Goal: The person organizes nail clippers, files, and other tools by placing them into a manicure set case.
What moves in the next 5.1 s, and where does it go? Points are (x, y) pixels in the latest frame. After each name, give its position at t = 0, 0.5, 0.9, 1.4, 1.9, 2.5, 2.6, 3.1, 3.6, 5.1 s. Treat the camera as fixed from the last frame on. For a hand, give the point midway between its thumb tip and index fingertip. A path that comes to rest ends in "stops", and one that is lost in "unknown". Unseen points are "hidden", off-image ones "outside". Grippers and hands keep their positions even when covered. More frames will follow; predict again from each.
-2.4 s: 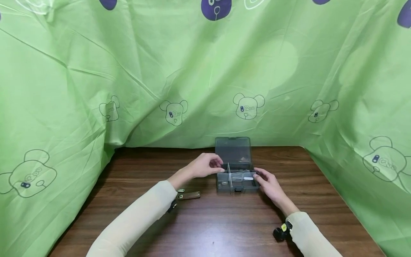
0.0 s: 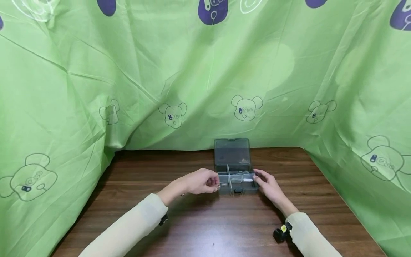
large rose-gold nail clipper: (217, 186) (234, 177) (244, 178) (249, 178) (243, 186) stops
small silver nail clipper: (176, 192) (176, 192) (176, 192) (176, 192) (176, 192) (176, 192) (176, 192) (178, 193) (182, 193) (240, 179)
left hand: (215, 190) (236, 181) (245, 182) (251, 181) (246, 179) (212, 176) (206, 176) (183, 189) (179, 195) (238, 180)

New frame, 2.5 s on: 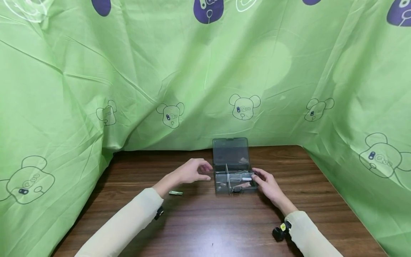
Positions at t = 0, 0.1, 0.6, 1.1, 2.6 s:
small silver nail clipper: (175, 193) (175, 193) (176, 193) (180, 193) (237, 178)
left hand: (210, 175) (204, 176) (181, 189) (177, 195) (237, 180)

